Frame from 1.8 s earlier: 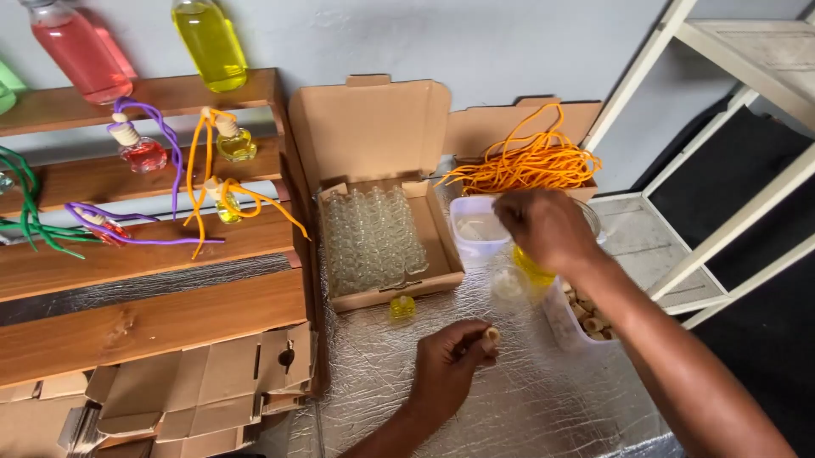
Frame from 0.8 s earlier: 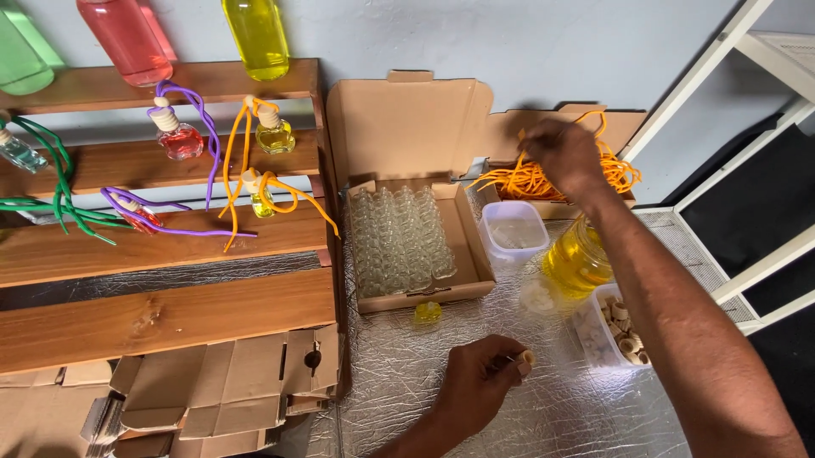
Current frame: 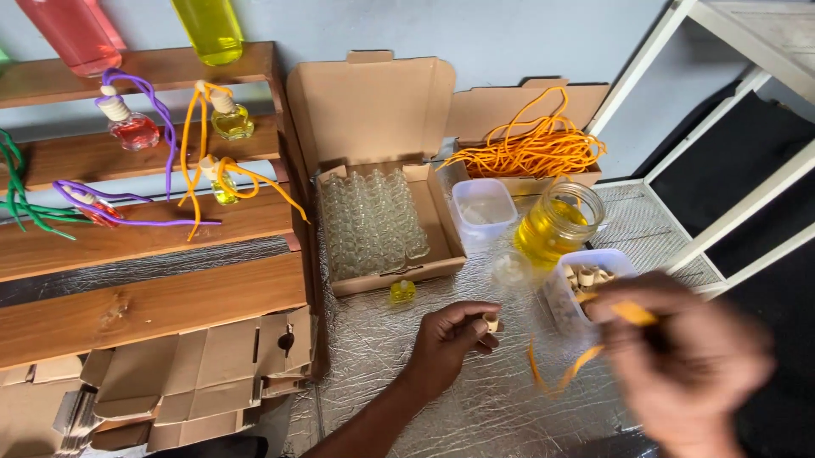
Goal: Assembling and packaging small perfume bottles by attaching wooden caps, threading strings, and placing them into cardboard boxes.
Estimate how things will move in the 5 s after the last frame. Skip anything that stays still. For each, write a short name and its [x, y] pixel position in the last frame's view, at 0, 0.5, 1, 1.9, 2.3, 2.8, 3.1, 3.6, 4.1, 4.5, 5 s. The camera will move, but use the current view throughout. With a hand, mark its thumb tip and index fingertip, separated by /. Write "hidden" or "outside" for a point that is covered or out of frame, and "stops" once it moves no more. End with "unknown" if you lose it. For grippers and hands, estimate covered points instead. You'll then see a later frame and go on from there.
orange cord: [579, 360] [532, 419] [529, 420] [529, 420] [530, 419] [532, 423] [533, 425] [535, 432] stops
left hand: [486, 324]/[497, 310] [493, 331]/[498, 316] [497, 341]/[497, 320] stops
right hand: [615, 312]/[602, 306] [511, 343]/[513, 342] [512, 341]/[515, 346] [514, 340]/[518, 347] [516, 338]/[519, 345] [506, 343]/[506, 328] [507, 343]/[510, 330] [509, 340]/[512, 335] [510, 341]/[509, 340] stops

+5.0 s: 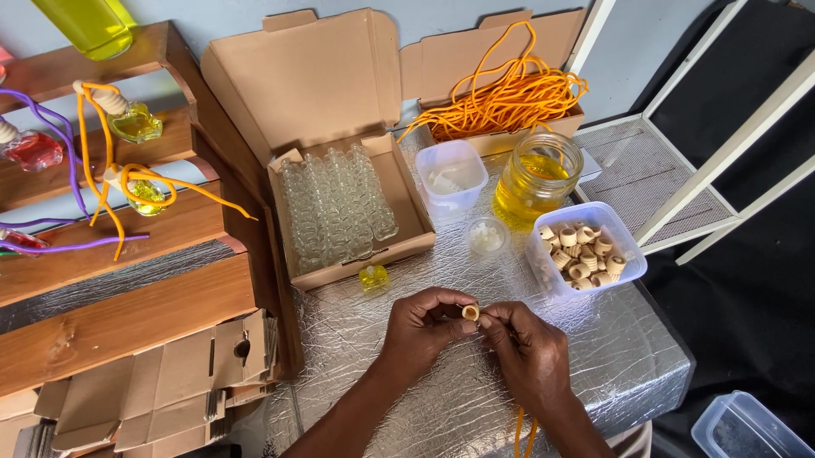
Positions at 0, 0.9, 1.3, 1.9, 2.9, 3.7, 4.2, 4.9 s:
wooden bottle cap: [470, 312] [483, 318] [480, 317] [481, 323] [510, 335] [647, 317] [500, 344] [465, 317]
orange cord: [521, 417] [530, 411] [530, 413] [533, 411] [540, 400] [573, 312] [518, 346] [466, 334]
left hand: [476, 326]/[475, 302] [472, 318]/[480, 309] [470, 317]/[475, 313] [465, 320]/[466, 321] [501, 359]/[499, 320] [453, 312]/[443, 339] [487, 339]/[503, 323] [473, 326]/[469, 304]
right hand: [484, 320]/[483, 319] [485, 319]/[484, 303] [479, 322]/[474, 305] [480, 327]/[473, 314] [512, 341]/[507, 333] [660, 328]/[644, 307] [513, 352]/[492, 328] [445, 349]/[435, 335]

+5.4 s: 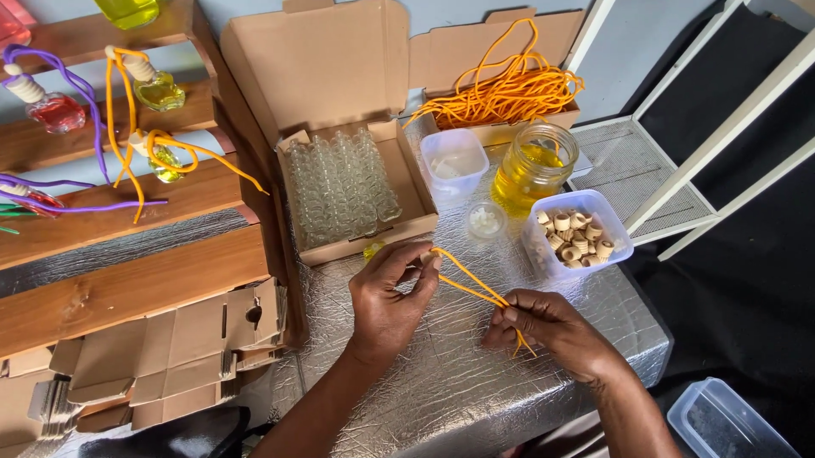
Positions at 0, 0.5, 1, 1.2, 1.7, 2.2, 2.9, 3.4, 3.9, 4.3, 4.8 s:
wooden bottle cap: [429, 260] [411, 248] [407, 285] [406, 298] stops
orange cord: [474, 285] [462, 281] [477, 317] [437, 302] [477, 307] [478, 306] [484, 305] [479, 305] [478, 304] [493, 323] [486, 310]
left hand: [437, 260]/[434, 246] [415, 249]/[410, 235] [441, 297]/[445, 263] [505, 338]/[504, 286] [465, 309]/[469, 321] [476, 306]/[481, 313] [483, 311]/[489, 321] [477, 308]/[482, 319] [478, 313]/[482, 323] [492, 327]/[499, 323] [482, 314]/[486, 319]
right hand: [503, 312]/[492, 327] [505, 316]/[486, 324] [513, 318]/[506, 324] [498, 319]/[494, 324] [497, 306]/[490, 302] [491, 315]/[492, 294] [491, 311]/[489, 306] [473, 286]/[471, 280] [502, 418]/[495, 409] [633, 249]/[619, 241] [586, 245]/[580, 242]

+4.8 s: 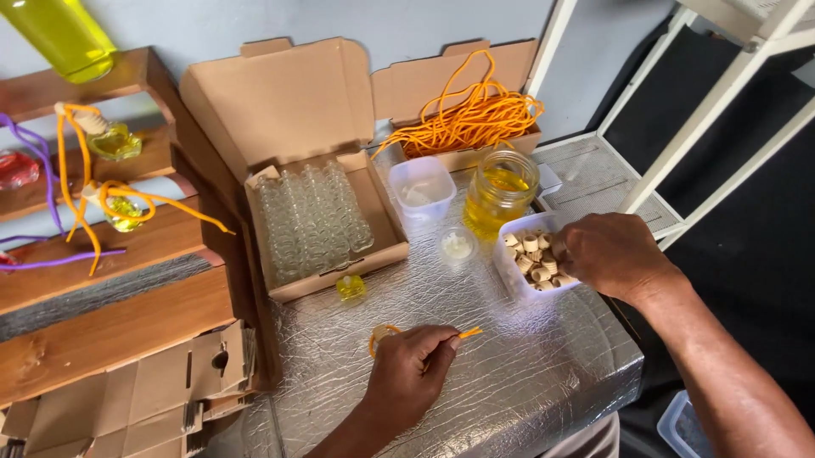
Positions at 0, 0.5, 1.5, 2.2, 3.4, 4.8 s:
orange cord: [460, 336] [440, 313] [453, 326] [452, 384] [458, 384] [462, 385]
left hand: [456, 340]/[461, 344] [437, 322]/[445, 325] [452, 344]/[458, 336] [415, 340]/[438, 324] [434, 323]/[448, 319] [443, 334]/[447, 313]
right hand: [557, 262]/[552, 258] [517, 300]/[504, 293] [456, 335]/[451, 325] [480, 365]/[471, 347] [453, 335]/[449, 328] [453, 334]/[451, 329]

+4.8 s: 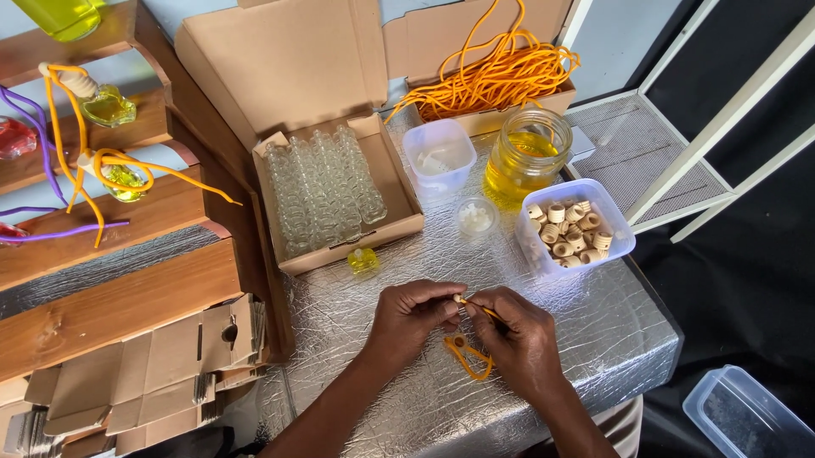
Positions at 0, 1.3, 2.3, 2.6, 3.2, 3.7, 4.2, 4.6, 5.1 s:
wooden bottle cap: [457, 342] [457, 342] [457, 342] [457, 342] [457, 342] [457, 345] [442, 348] [443, 348] [432, 329]
orange cord: [478, 363] [473, 361] [473, 363] [469, 362] [474, 365] [439, 318] [413, 303] [442, 306] [446, 290]
small wooden bead: [457, 299] [457, 302] [457, 303] [457, 305] [458, 319] [459, 332] [435, 338] [440, 334] [435, 313]
left hand: [459, 308]/[464, 287] [451, 306]/[464, 293] [447, 305]/[466, 295] [452, 305]/[461, 301] [459, 311]/[460, 307] [407, 289]/[412, 300] [353, 250]/[353, 257] [382, 270]/[391, 223] unknown
right hand: [470, 309]/[467, 304] [468, 311]/[464, 303] [465, 314]/[459, 305] [465, 312]/[463, 306] [463, 319]/[455, 304] [454, 339]/[452, 328] [436, 348]/[429, 339] [447, 343]/[427, 343] [432, 328]/[422, 328]

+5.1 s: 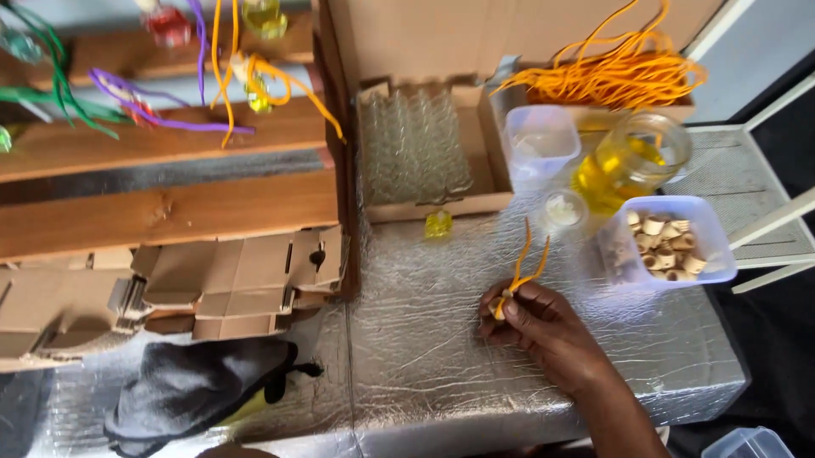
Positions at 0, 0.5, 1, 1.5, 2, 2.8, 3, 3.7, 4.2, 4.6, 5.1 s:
wooden bottle cap: [498, 309] [497, 287] [500, 287] [485, 283] [478, 289] [485, 299] [486, 300] [481, 301] [486, 306] [491, 311] [491, 312]
orange cord: [523, 275] [517, 263] [527, 273] [515, 266] [514, 282] [519, 283] [521, 281] [516, 298] [526, 293] stops
small wooden bead: [507, 294] [508, 274] [513, 280] [501, 275] [500, 289] [501, 293] [499, 291] [494, 304] stops
right hand: [503, 308]/[488, 306] [500, 284]/[485, 275] [501, 293]/[495, 274] [493, 285]/[493, 275] [489, 294]/[487, 283] [505, 293]/[496, 288] [506, 289]/[499, 284] [491, 307]/[486, 291] [499, 305]/[489, 288] [496, 310]/[501, 300] [497, 309]/[501, 297]

